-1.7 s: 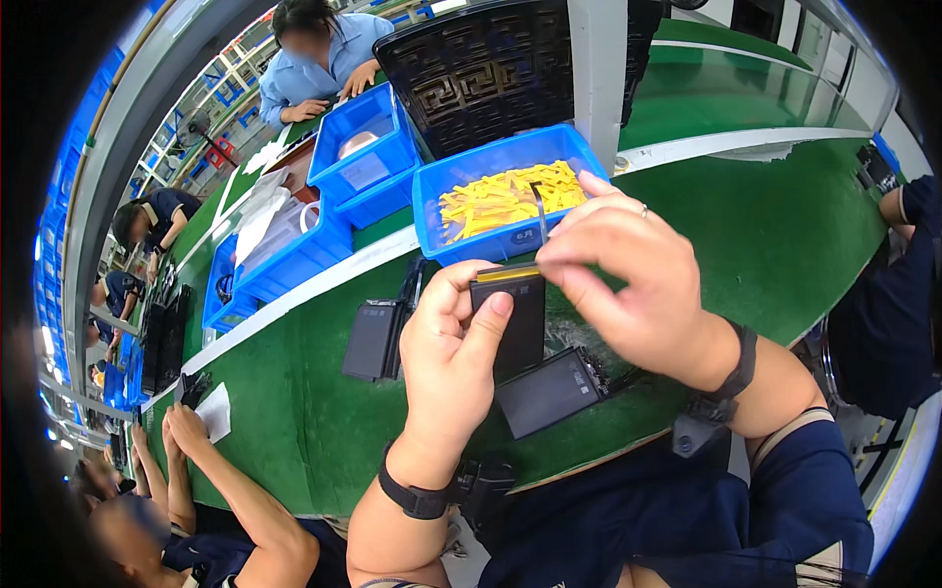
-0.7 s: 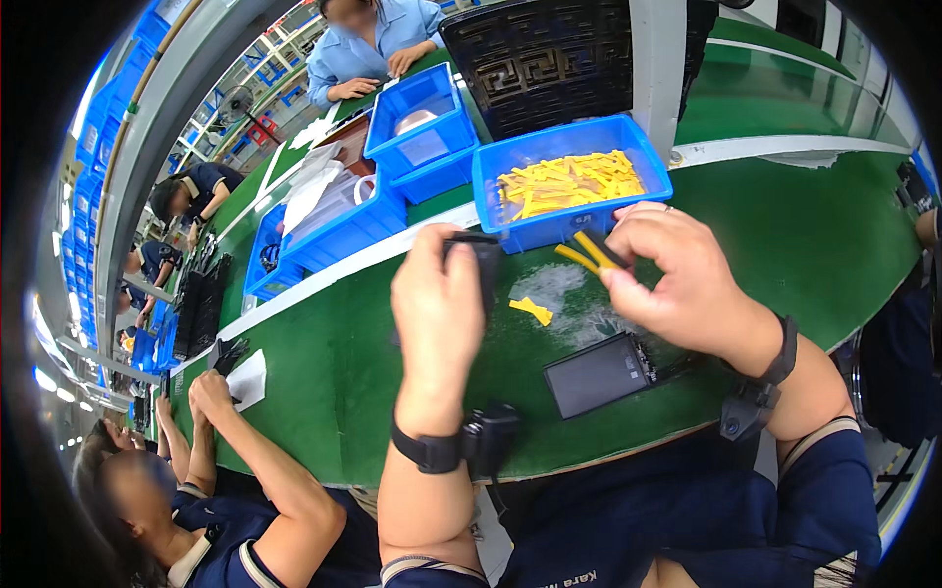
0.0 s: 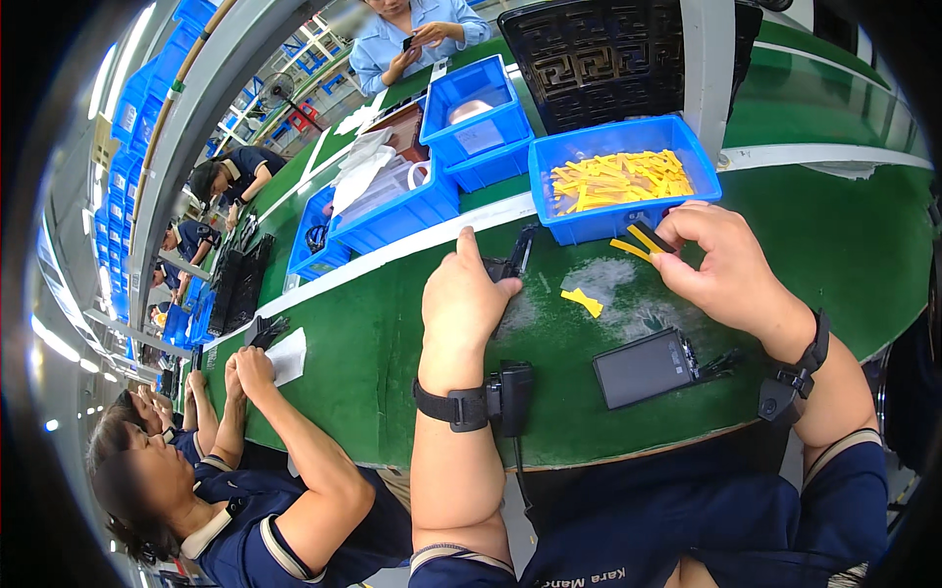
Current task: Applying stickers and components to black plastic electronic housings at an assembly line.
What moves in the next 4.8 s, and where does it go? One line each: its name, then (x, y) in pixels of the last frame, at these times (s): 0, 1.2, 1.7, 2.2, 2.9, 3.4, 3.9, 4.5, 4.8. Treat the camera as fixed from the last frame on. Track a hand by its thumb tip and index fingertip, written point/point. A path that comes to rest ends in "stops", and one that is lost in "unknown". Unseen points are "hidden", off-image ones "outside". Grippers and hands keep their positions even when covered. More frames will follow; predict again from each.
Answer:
flat black rectangular battery pack: (497, 276) (478, 296) stops
flat black rectangular battery pack: (642, 367) (642, 367) (681, 351) (664, 297) (645, 283) (645, 275) (649, 272) (649, 292) (627, 307)
small sticker sheet remnant with yellow strips: (640, 244) (662, 228) (691, 208) (731, 195) (687, 265) (687, 264) (688, 262) (698, 224) (680, 218)
left hand: (512, 290)/(465, 237) (574, 288)/(571, 267) (683, 378)/(669, 336) (687, 312)/(652, 264) (658, 268)/(640, 238) (663, 268)/(646, 240) (663, 267)/(649, 241) (652, 265)/(639, 239) (630, 279)/(626, 257)
right hand: (664, 262)/(672, 251) (675, 225)/(667, 212) (708, 207)/(699, 195) (750, 190)/(741, 173) (698, 255)/(708, 252) (696, 258)/(712, 251) (699, 253)/(712, 249) (713, 217)/(708, 210) (691, 217)/(693, 207)

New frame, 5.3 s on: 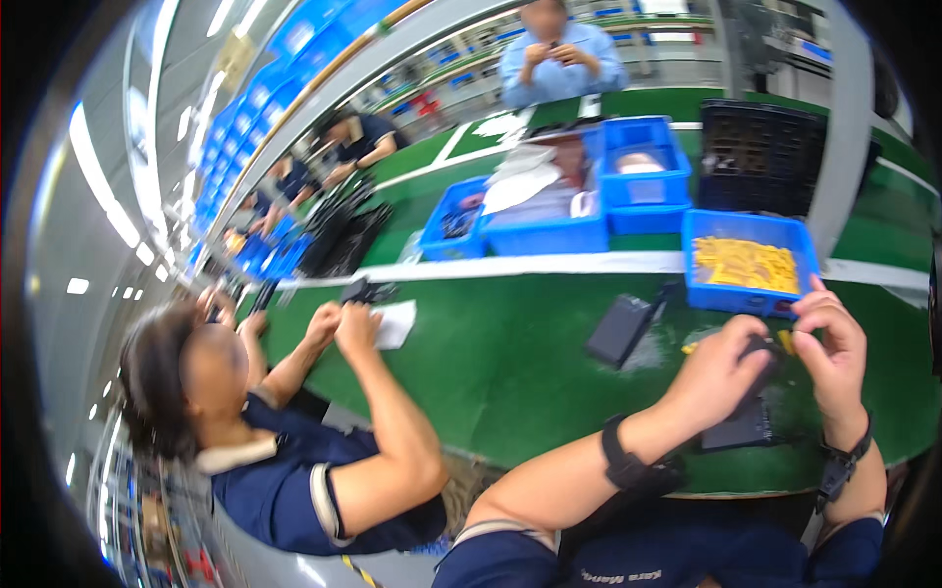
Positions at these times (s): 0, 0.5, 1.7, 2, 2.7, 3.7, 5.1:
small sticker sheet remnant with yellow strips: (787, 341) (784, 351) (766, 337) (765, 343) (763, 344) (775, 328) (761, 321)
left hand: (763, 355)/(759, 329) (772, 353)/(766, 330) (743, 347)/(747, 326) (751, 353)/(754, 333) (752, 354)/(753, 338) (764, 343)/(758, 320) (751, 341)/(752, 314)
right hand: (799, 340)/(802, 337) (792, 345)/(799, 346) (771, 331)/(773, 321) (774, 337)/(775, 331) (775, 339)/(777, 336) (805, 336)/(805, 328) (794, 327)/(799, 319)

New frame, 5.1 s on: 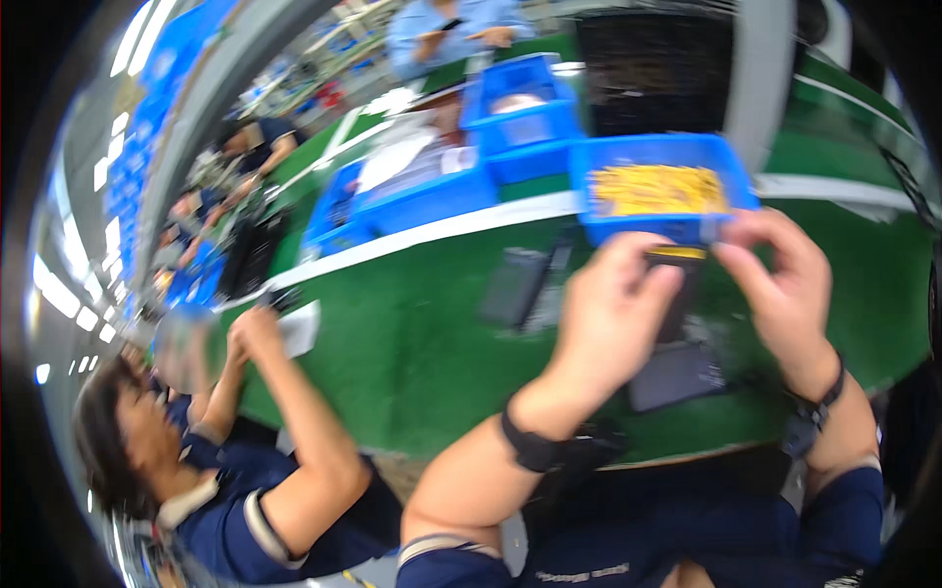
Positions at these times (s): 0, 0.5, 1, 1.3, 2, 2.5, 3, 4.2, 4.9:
flat black rectangular battery pack: (674, 294) (669, 303) (673, 292) (655, 284) (666, 291) (616, 274) (522, 277) (519, 263) (468, 284)
small sticker sheet remnant with yellow strips: (680, 251) (674, 261) (674, 262) (655, 252) (669, 259) (666, 283) (648, 296) hidden hidden
left hand: (672, 278)/(668, 245) (663, 278)/(657, 251) (670, 288)/(663, 257) (654, 272)/(646, 246) (658, 284)/(649, 255) (601, 244)/(598, 232) (650, 298)/(654, 255) (520, 292)/(479, 232) outside
right hand: (726, 253)/(730, 243) (708, 256)/(708, 253) (703, 266)/(710, 263) (696, 281)/(704, 279) (701, 263)/(702, 253) (693, 299)/(699, 294) (675, 300)/(678, 300) (694, 263)/(695, 261) (747, 254)/(747, 251)

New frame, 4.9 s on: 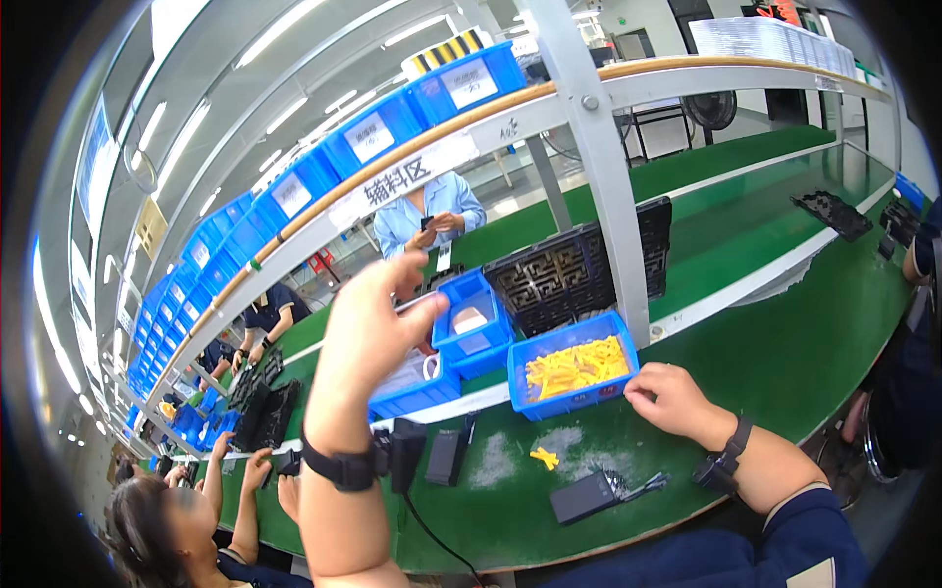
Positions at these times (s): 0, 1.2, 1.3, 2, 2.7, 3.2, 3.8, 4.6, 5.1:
stack of yellow and black striped sticker sheets: (445, 54) (427, 168) (503, 358) (561, 453) (559, 445) (550, 435) (547, 434) (557, 438) (582, 451)
thin rubber band: hidden hidden hidden hidden hidden (579, 416) (587, 416) (672, 331) (655, 333)
left hand: (438, 298)/(423, 257) (405, 195)/(396, 164) (489, 374)/(479, 342) (555, 447)/(545, 408) (547, 445)/(541, 411) (532, 432)/(536, 405) (526, 428)/(538, 407) (538, 436)/(545, 411) (572, 460)/(563, 419)
right hand: (632, 399)/(633, 396) (639, 395)/(641, 393) (642, 389)/(642, 385) (574, 457)/(550, 429) (588, 450)/(569, 418) (590, 447)/(565, 402) (589, 439)/(564, 399) (671, 324)/(663, 313) (669, 307)/(668, 298)

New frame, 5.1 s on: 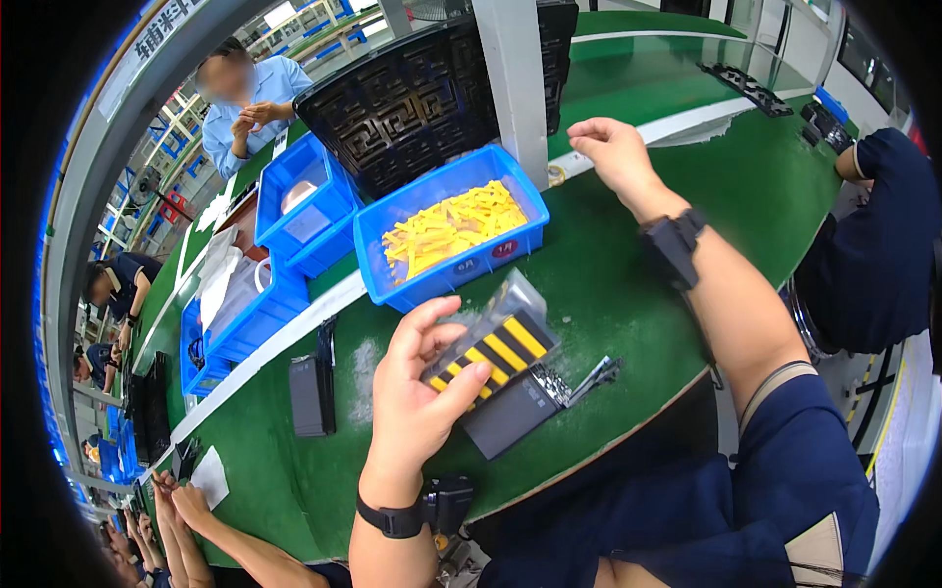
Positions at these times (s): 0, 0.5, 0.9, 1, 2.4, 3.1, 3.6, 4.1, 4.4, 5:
flat black rectangular battery pack: (509, 416) (509, 416) (509, 416) (509, 416) (509, 416) (527, 404) (507, 413) stops
stack of yellow and black striped sticker sheets: (493, 350) (665, 340) (628, 304) (621, 301) (592, 336) (564, 218) (545, 217) stops
single yellow and black striped sticker sheet: hidden hidden hidden hidden hidden hidden (564, 195) (457, 245) (467, 263) (495, 243)
left hand: (481, 367)/(451, 306) (548, 323)/(540, 259) (547, 323)/(534, 267) (545, 324)/(531, 269) (527, 294)/(505, 260) (537, 442)/(518, 360) (473, 353)/(447, 302) (446, 319)/(420, 282) (442, 320)/(419, 287) (475, 365)/(453, 339)
right hand: (571, 144)/(568, 135) (589, 217)/(569, 207) (560, 230)/(548, 227) (551, 233)/(541, 230) (548, 266)/(522, 259) (546, 186)/(552, 197) (560, 194)/(575, 197) (456, 255)/(480, 263) (462, 276)/(485, 283) (469, 266)/(464, 247)

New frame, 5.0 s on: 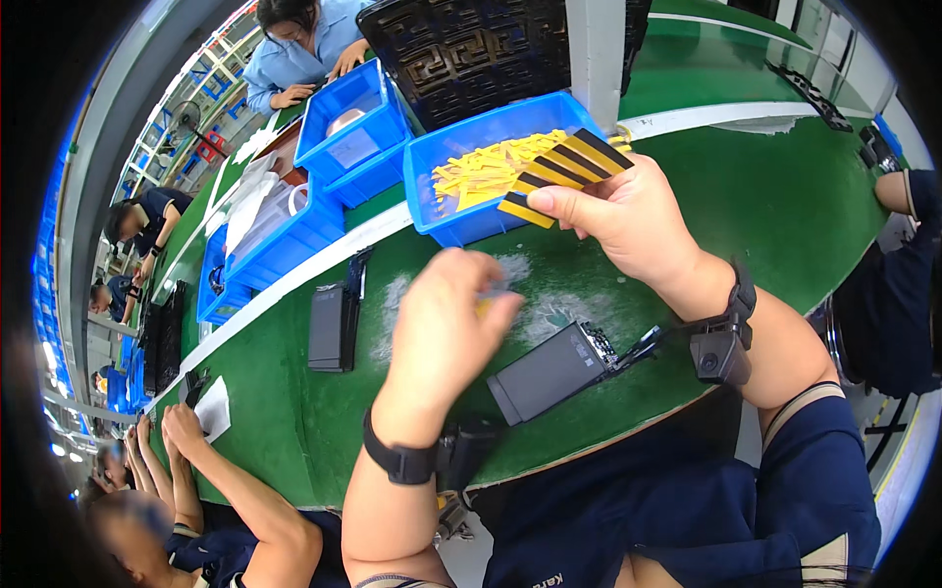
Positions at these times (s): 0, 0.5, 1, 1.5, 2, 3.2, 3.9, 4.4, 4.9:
flat black rectangular battery pack: (546, 373) (517, 318) (515, 315) (507, 313) (501, 309) (508, 298) (323, 327) stops
single yellow and black striped sticker sheet: (564, 179) (569, 241) (560, 264) (550, 276) (561, 259) (553, 245) (543, 233) (539, 259) (550, 215)
left hand: (516, 316)/(497, 284) (538, 298)/(516, 264) (515, 281)/(509, 259) (507, 282)/(496, 251) (497, 276)/(491, 250) (509, 278)/(490, 247) (446, 273)/(438, 244) (495, 291)/(490, 249) (541, 340)/(519, 303)
right hand: (532, 199)/(528, 180) (548, 245)/(547, 223) (536, 257)/(534, 239) (539, 267)/(543, 239) (551, 256)/(540, 247) (539, 258)/(550, 242) (529, 265)/(514, 239) (525, 285)/(505, 252) (531, 229)/(520, 208)

